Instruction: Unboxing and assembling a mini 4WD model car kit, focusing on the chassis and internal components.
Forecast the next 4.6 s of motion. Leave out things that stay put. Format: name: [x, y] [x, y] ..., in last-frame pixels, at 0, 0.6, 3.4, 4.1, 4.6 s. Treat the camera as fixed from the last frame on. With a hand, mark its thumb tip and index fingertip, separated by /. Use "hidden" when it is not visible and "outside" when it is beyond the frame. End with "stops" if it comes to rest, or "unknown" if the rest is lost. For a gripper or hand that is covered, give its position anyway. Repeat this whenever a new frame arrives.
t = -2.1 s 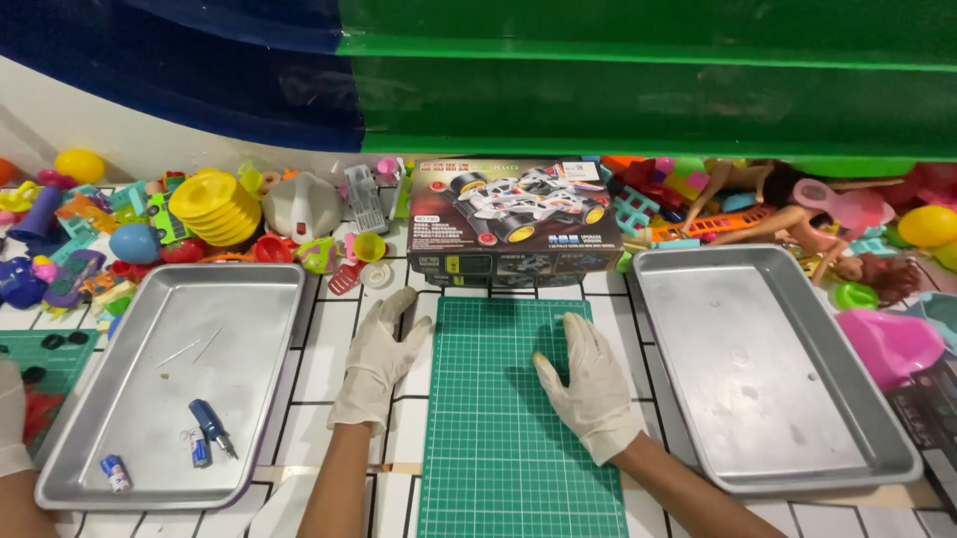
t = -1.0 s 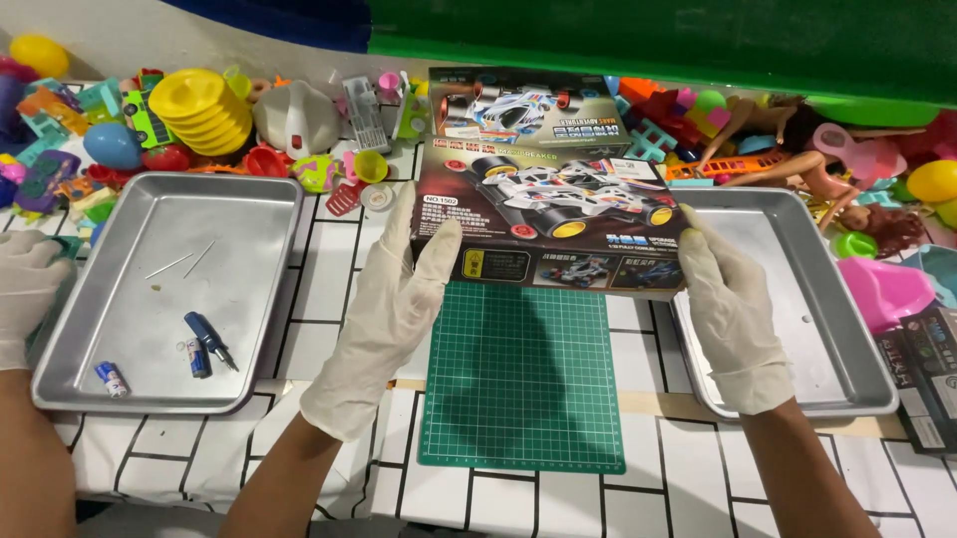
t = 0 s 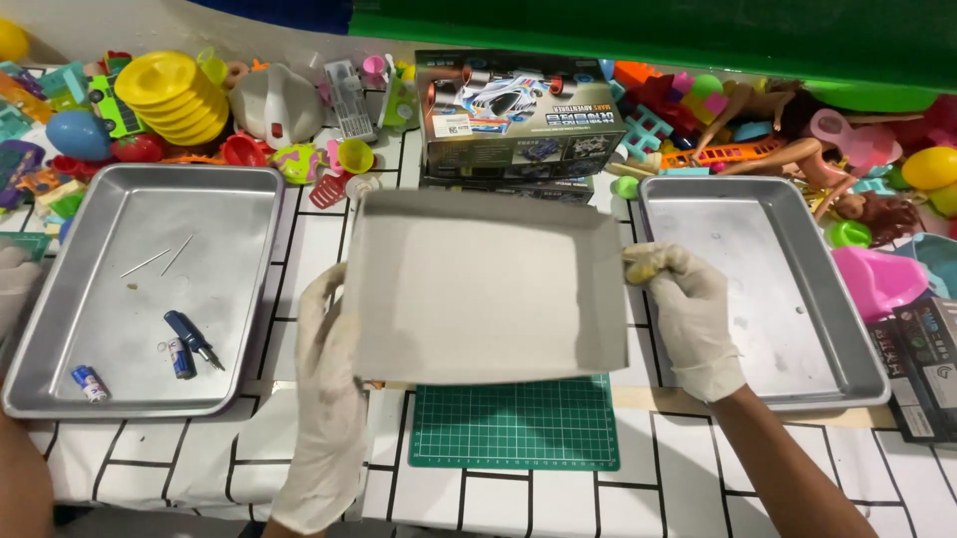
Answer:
printed model kit box lid: [490, 287] [473, 413] [465, 406] [471, 408] [398, 377]
grey cardboard box base: [529, 271] [540, 252] [851, 202] [641, 356] [536, 405]
sticker sheet: hidden hidden hidden [620, 314] [519, 360]
black car chassis: [558, 270] [575, 255] [747, 313] stops
yellow car body shell: hidden [545, 227] [754, 269] stops
left hand: [356, 315]/[344, 266] [349, 391]/[342, 369] [363, 377]/[366, 353] [372, 399]/[376, 353] [372, 420]/[370, 368]
right hand: [655, 277]/[638, 275] [656, 233]/[646, 243] [815, 203]/[874, 198] [625, 285]/[639, 269] [516, 331]/[546, 296]

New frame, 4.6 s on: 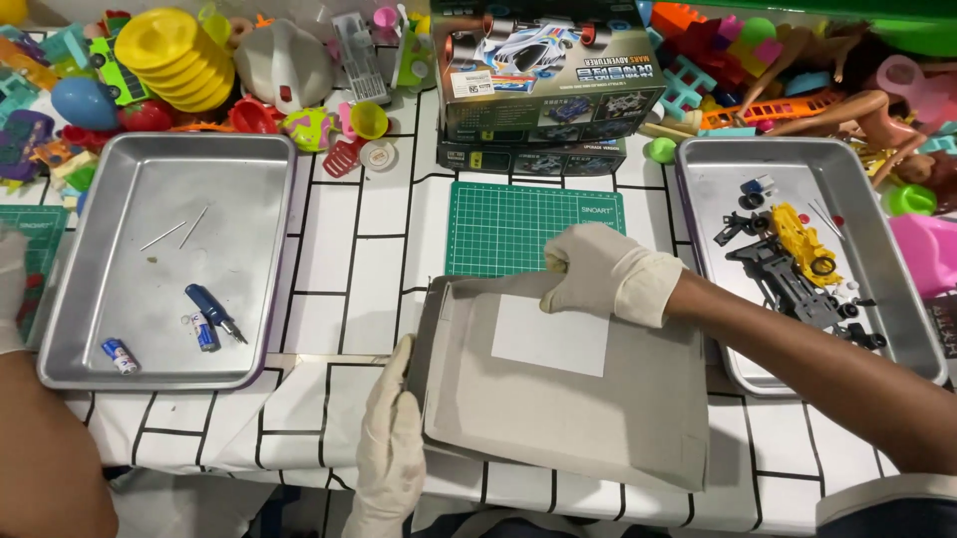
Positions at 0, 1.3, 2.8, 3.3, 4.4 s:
printed model kit box lid: [426, 351] [546, 356] [539, 347] [554, 337] [340, 283]
grey cardboard box base: [568, 381] [553, 351] [541, 343] [558, 334] [337, 281]
sticker sheet: [550, 335] [534, 316] [534, 344] [335, 264] [335, 264]
left hand: [403, 396]/[399, 343] [488, 416]/[414, 323] [468, 401]/[432, 325] [451, 397]/[459, 390] [448, 401]/[428, 361]
right hand: [547, 304]/[581, 268] [692, 363]/[667, 350] [585, 343]/[560, 332] [688, 285]/[688, 238] [810, 322]/[825, 270]

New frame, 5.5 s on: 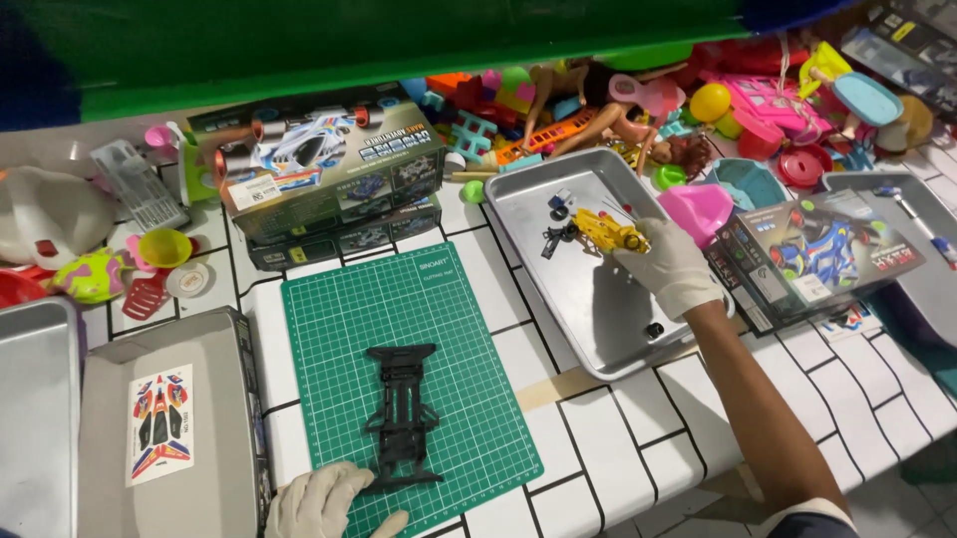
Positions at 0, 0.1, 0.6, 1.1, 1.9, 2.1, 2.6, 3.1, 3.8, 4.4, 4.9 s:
black car chassis: [401, 417] [401, 417] [401, 417] [393, 423] [404, 371] [399, 371] [398, 374] [396, 372] [426, 351] [404, 377] [405, 384]
yellow car body shell: [607, 232] [596, 232] [551, 233] stops
left hand: [407, 507]/[372, 476] [410, 508]/[375, 485] [395, 503]/[378, 492] [414, 445]/[337, 419] [427, 391]/[405, 365] [434, 394]/[419, 355] [433, 416]/[412, 345] [382, 390]/[375, 323] [430, 385]/[383, 343] [395, 390]/[385, 333] [411, 399]/[406, 346]
right hand: [613, 252]/[631, 227] [604, 254]/[612, 232] [657, 262]/[640, 251] [645, 264]/[636, 262] [649, 262]/[643, 258] [596, 278]/[591, 256] [437, 358]/[425, 349] [439, 400]/[441, 394] [443, 338]/[444, 323] [427, 359]/[426, 343] [431, 349]/[415, 346]

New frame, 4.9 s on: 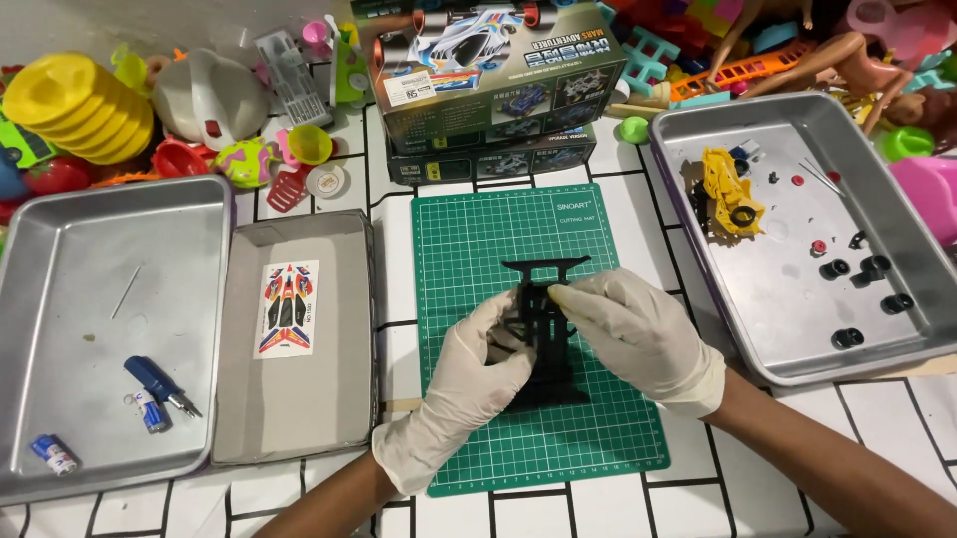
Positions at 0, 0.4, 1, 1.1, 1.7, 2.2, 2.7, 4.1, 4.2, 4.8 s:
black car chassis: [544, 332] [547, 335] [543, 335] [540, 336] [530, 338] [536, 342] [536, 334] [534, 355] stops
left hand: [536, 350]/[537, 291] [536, 357]/[543, 296] [535, 348]/[531, 300] [535, 339]/[529, 301] [522, 332]/[520, 298] [532, 335]/[528, 294] [531, 327]/[516, 279] [534, 329]/[535, 295] stops
right hand: [571, 299]/[555, 292] [554, 317]/[549, 313] [562, 317]/[561, 306] [559, 321]/[556, 308] [546, 329]/[534, 294] [545, 338]/[527, 297] [642, 294]/[622, 283] [614, 316]/[598, 295] [637, 297]/[621, 282] [606, 314]/[595, 295]

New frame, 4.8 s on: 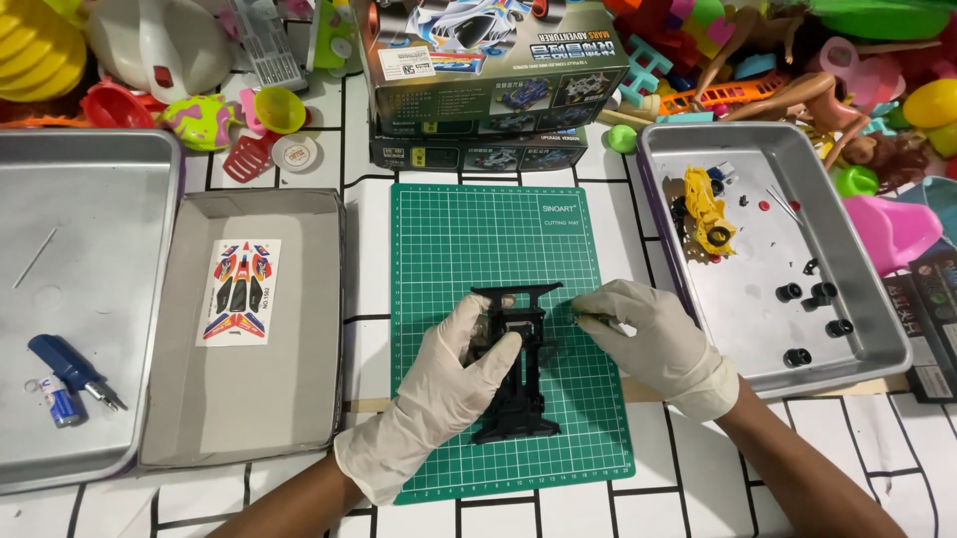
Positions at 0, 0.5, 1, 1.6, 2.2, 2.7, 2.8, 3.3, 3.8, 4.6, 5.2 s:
left hand: [520, 337]/[520, 301] [513, 351]/[514, 284] [513, 346]/[518, 295] [515, 345]/[514, 290] [517, 345]/[518, 290] [517, 344]/[516, 290] [517, 343]/[516, 292] [510, 342]/[523, 319] [507, 350]/[505, 304] stops
right hand: [585, 323]/[576, 303] [585, 315]/[577, 305] [574, 317]/[568, 311] [571, 327]/[563, 319] [568, 333]/[565, 313] [572, 339]/[564, 292] [573, 332]/[566, 292] [557, 338]/[567, 308] [539, 349]/[527, 310] [558, 355]/[554, 325] [574, 369]/[567, 351]

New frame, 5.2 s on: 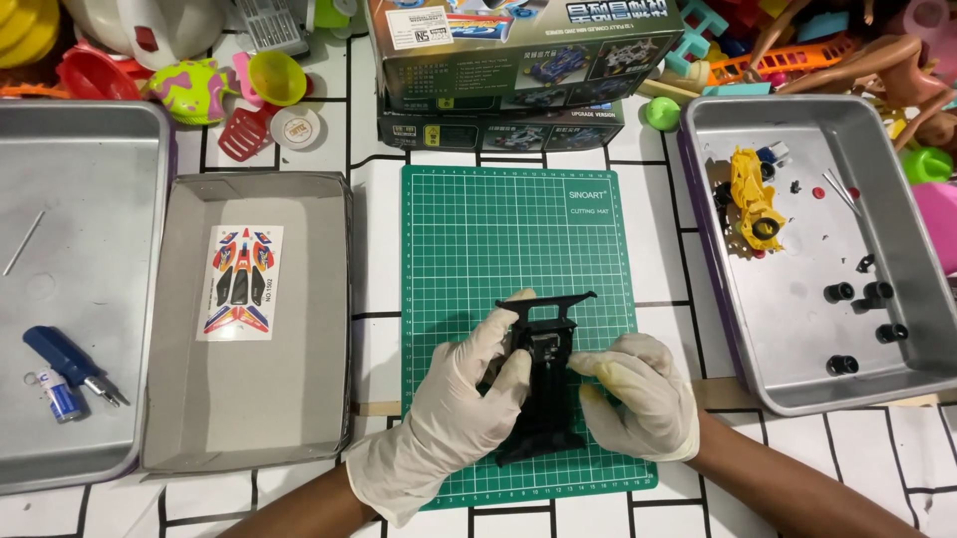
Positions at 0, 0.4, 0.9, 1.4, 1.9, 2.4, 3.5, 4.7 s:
black car chassis: [541, 377] [544, 371] [543, 360] [538, 356] [524, 361] [517, 357] [520, 366] [532, 370]
small black wheel: [837, 293] [837, 293] [837, 293] [837, 293] [837, 293] [836, 282] [819, 277] [779, 284]
left hand: [522, 357]/[534, 300] [528, 350]/[532, 310] [532, 344]/[524, 286] [526, 344]/[514, 284] [508, 357]/[498, 301] [501, 345]/[492, 307] [498, 347]/[494, 314] [517, 347]/[510, 320]
right hand: [595, 372]/[591, 360] [600, 364]/[592, 344] [777, 256]/[782, 224] [875, 288]/[874, 275] [916, 276]/[898, 258] [911, 293]/[892, 265] [855, 280]/[832, 260] [793, 302]/[799, 281]

